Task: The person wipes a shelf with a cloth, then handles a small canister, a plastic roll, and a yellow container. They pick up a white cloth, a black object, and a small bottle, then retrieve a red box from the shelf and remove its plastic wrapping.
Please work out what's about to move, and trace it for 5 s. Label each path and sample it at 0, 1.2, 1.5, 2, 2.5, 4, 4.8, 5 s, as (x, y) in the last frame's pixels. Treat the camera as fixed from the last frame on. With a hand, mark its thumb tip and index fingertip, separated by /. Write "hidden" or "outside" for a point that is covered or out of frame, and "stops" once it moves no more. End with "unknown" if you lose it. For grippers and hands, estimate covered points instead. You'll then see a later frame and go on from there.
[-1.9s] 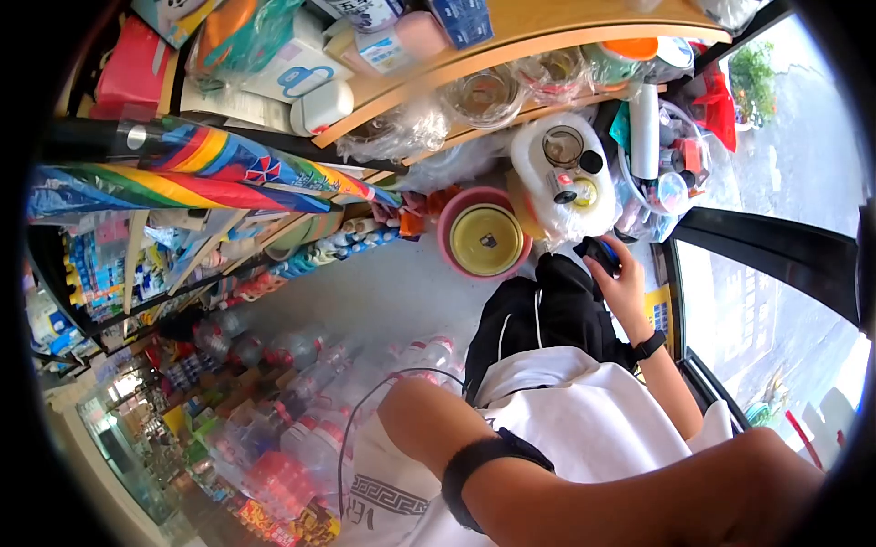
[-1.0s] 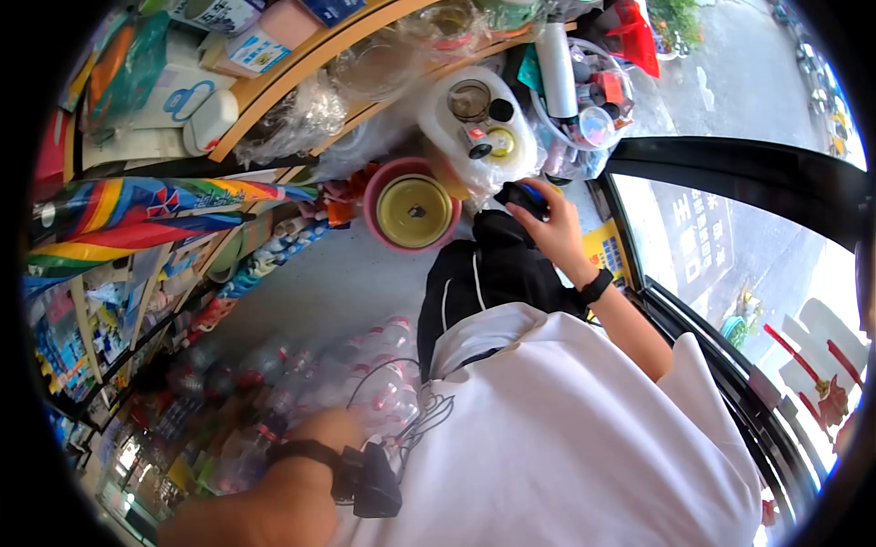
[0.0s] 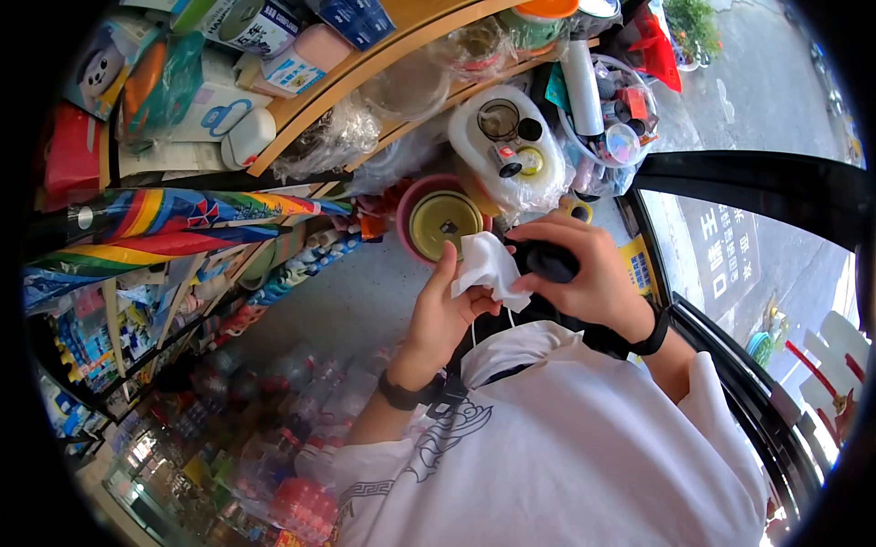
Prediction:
white tissue: (486, 269) (489, 261) (487, 267) (490, 261) (490, 275) (480, 279) (490, 267) (479, 252)
dark gray and blue cloth: (547, 260) (570, 254) (566, 254) (558, 269) (552, 244) (565, 240) (574, 243) (559, 228)
left hand: (442, 238)/(491, 240) (450, 245)/(462, 227) (454, 252)/(467, 235) (452, 247)/(473, 234) (459, 281)/(489, 267) (477, 280)/(466, 270) (487, 274)/(483, 243) (483, 261)/(478, 241)
right hand: (521, 287)/(515, 231) (548, 254)/(548, 235) (545, 262)/(540, 243) (534, 273)/(526, 253) (524, 242)/(523, 224) (555, 258)/(549, 230) (538, 247)/(541, 232) (521, 234)/(527, 224)

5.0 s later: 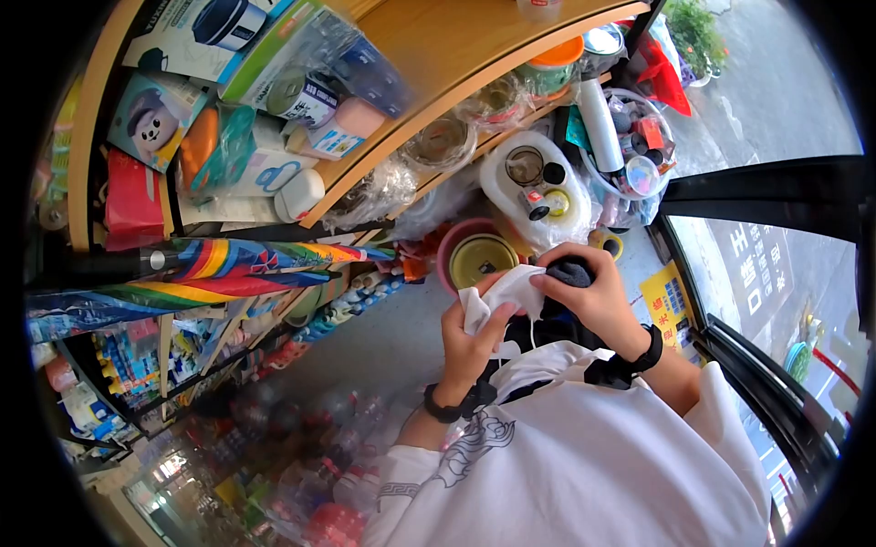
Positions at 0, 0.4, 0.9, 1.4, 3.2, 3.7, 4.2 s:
white tissue: (504, 297) (488, 315) (641, 419) (609, 471) hidden (373, 320) (480, 278)
dark gray and blue cloth: (568, 273) (576, 266) (556, 275) (566, 267) hidden (545, 220) (550, 231)
left hand: (508, 304)/(504, 287) (473, 325)/(488, 296) outside/(680, 534) outside unknown
right hand: (536, 281)/(542, 272) (542, 270)/(544, 262) (536, 269)/(538, 265) (541, 259)/(545, 254) unknown

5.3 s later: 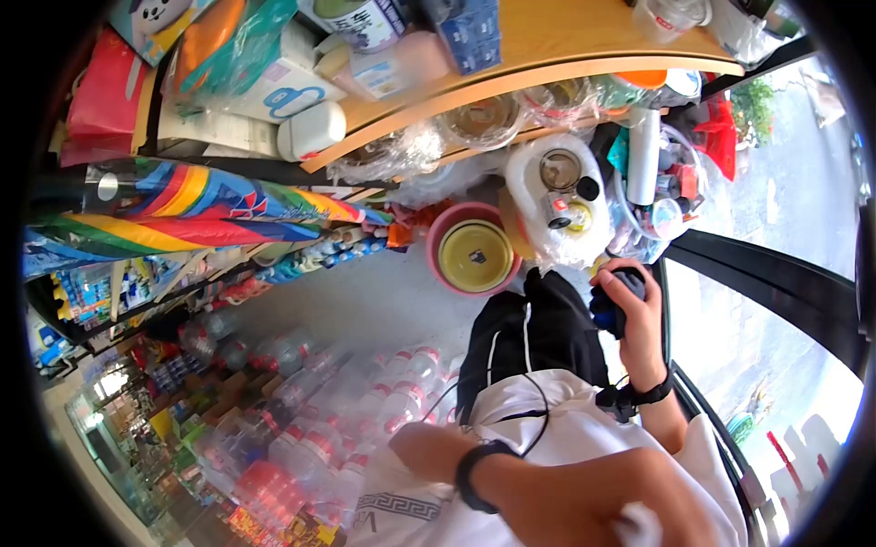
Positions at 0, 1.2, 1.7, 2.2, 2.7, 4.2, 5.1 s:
white tissue: (638, 524) (519, 500) (530, 516) (542, 533) (565, 539) (711, 63) (702, 39)
dark gray and blue cloth: (616, 297) (608, 289) (599, 293) (606, 294) (615, 298) (746, 90) (719, 63)
right hand: (603, 275)/(605, 271) (592, 271)/(591, 266) (583, 272)/(584, 267) (588, 276)/(588, 269) (601, 277)/(601, 273) (736, 66)/(731, 68) (711, 51)/(713, 38)

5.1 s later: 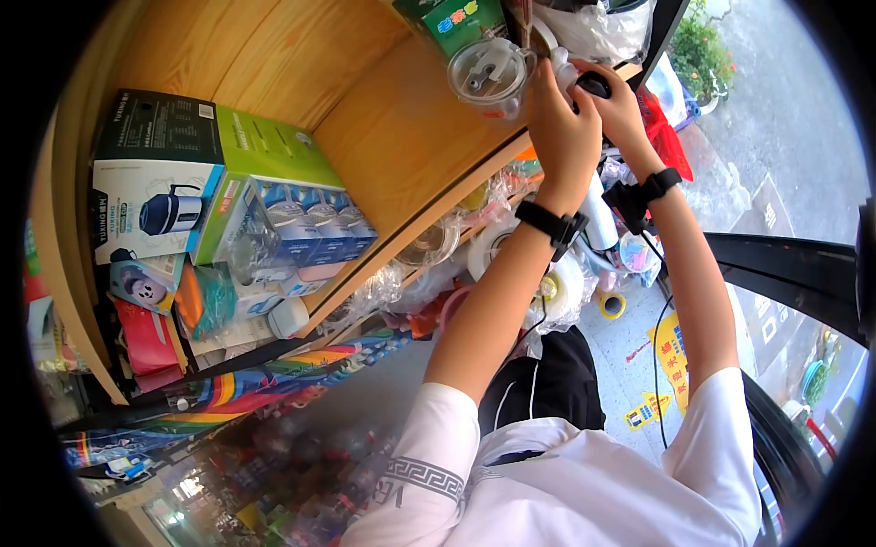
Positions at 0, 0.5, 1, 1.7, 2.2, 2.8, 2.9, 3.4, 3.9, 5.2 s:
white tissue: (563, 71) (556, 82) (559, 92) stops
dark gray and blue cloth: (591, 89) (586, 96) (576, 306) (596, 337) (602, 286) (582, 266) (581, 272) (511, 212) (509, 223) (580, 151)
left hand: (575, 85)/(543, 56) (541, 184)/(540, 158) (535, 288)/(537, 277) (519, 277)/(508, 275) (530, 285)/(502, 270) (527, 261)/(492, 234) (525, 266)/(491, 234) (522, 269)/(490, 233) stops
right hand: (573, 84)/(574, 59) (566, 89)/(583, 68) (570, 297)/(574, 282) (590, 324)/(599, 326) (600, 265)/(604, 265) (589, 240)/(585, 247) (588, 249)/(582, 256) (515, 214)/(511, 190) (529, 230)/(521, 204) (590, 154)/(599, 149)

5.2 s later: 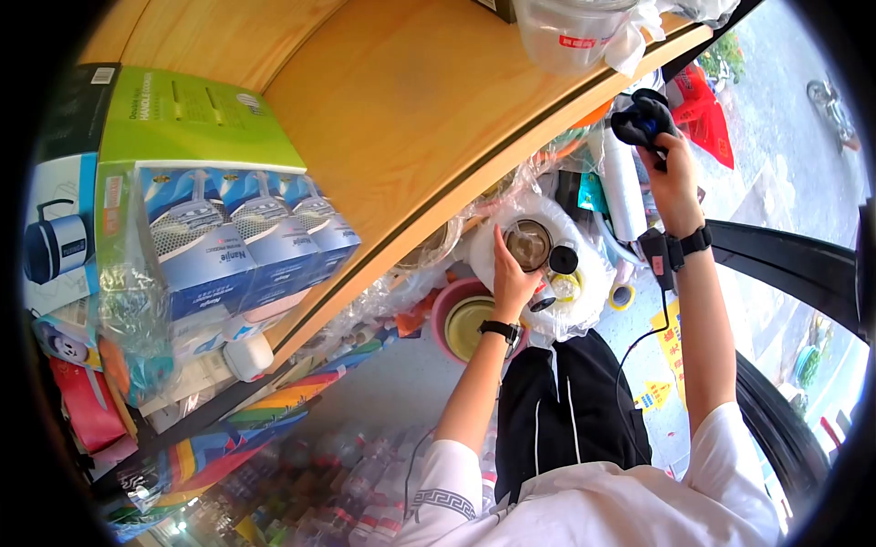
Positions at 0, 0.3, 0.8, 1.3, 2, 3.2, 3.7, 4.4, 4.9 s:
dark gray and blue cloth: (643, 123) (662, 100) (656, 74) (640, 82) stops
white plastic roll: (619, 182) (619, 182) (619, 182) (619, 182) (619, 182) (619, 182) (612, 159) (626, 154) (625, 150)
left hand: (545, 263)/(495, 222) (546, 263)/(496, 221) (546, 263)/(498, 221) (544, 264)/(500, 218) (542, 263)/(506, 211) (556, 300)/(527, 272) (555, 300)/(525, 273) (552, 303)/(520, 277) (545, 303)/(525, 281)
right hand: (646, 128)/(654, 123) (673, 108)/(680, 93) (643, 60)/(648, 52) (655, 80)/(673, 57) (600, 313)/(597, 293) (654, 264)/(661, 249) (611, 190)/(645, 160) (623, 189)/(654, 160) (627, 179)/(661, 166)

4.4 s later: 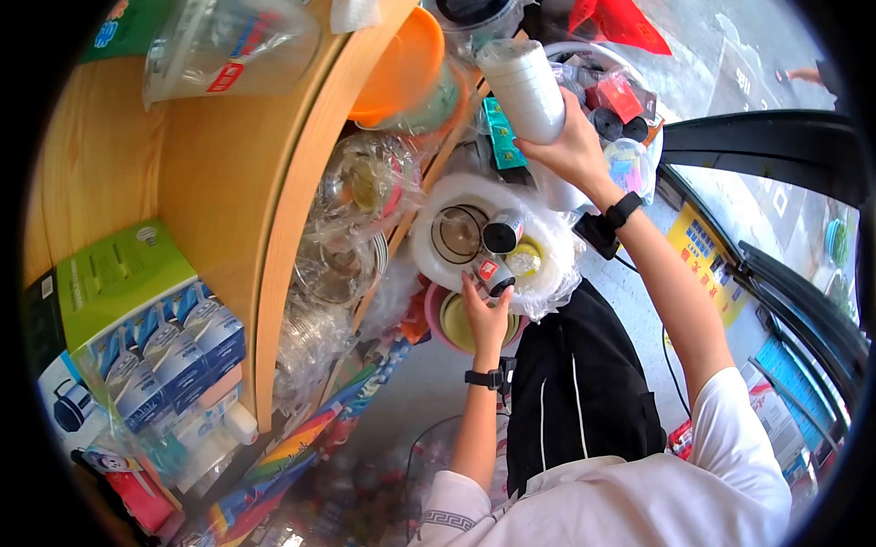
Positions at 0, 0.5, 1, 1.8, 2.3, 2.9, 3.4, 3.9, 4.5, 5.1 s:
white plastic roll: (524, 90) (529, 86) (557, 125) stops
yellow stack of tape rolls: (611, 234) (611, 234) (611, 234) (623, 252) (688, 429) hidden (63, 324) (71, 286) (74, 270) (85, 247)
left hand: (509, 283)/(467, 267) (496, 289)/(468, 272) (483, 289)/(465, 274) (480, 301)/(457, 285) (507, 410)/(477, 378) (447, 529)/(408, 503) (431, 485)/(404, 461) (419, 467)/(388, 442) (394, 457)/(365, 429) (389, 450)/(364, 421)
right hand: (521, 137)/(551, 84) (534, 119)/(571, 87) (614, 253)/(627, 238) (622, 270)/(625, 262) (689, 454)/(703, 451) unknown

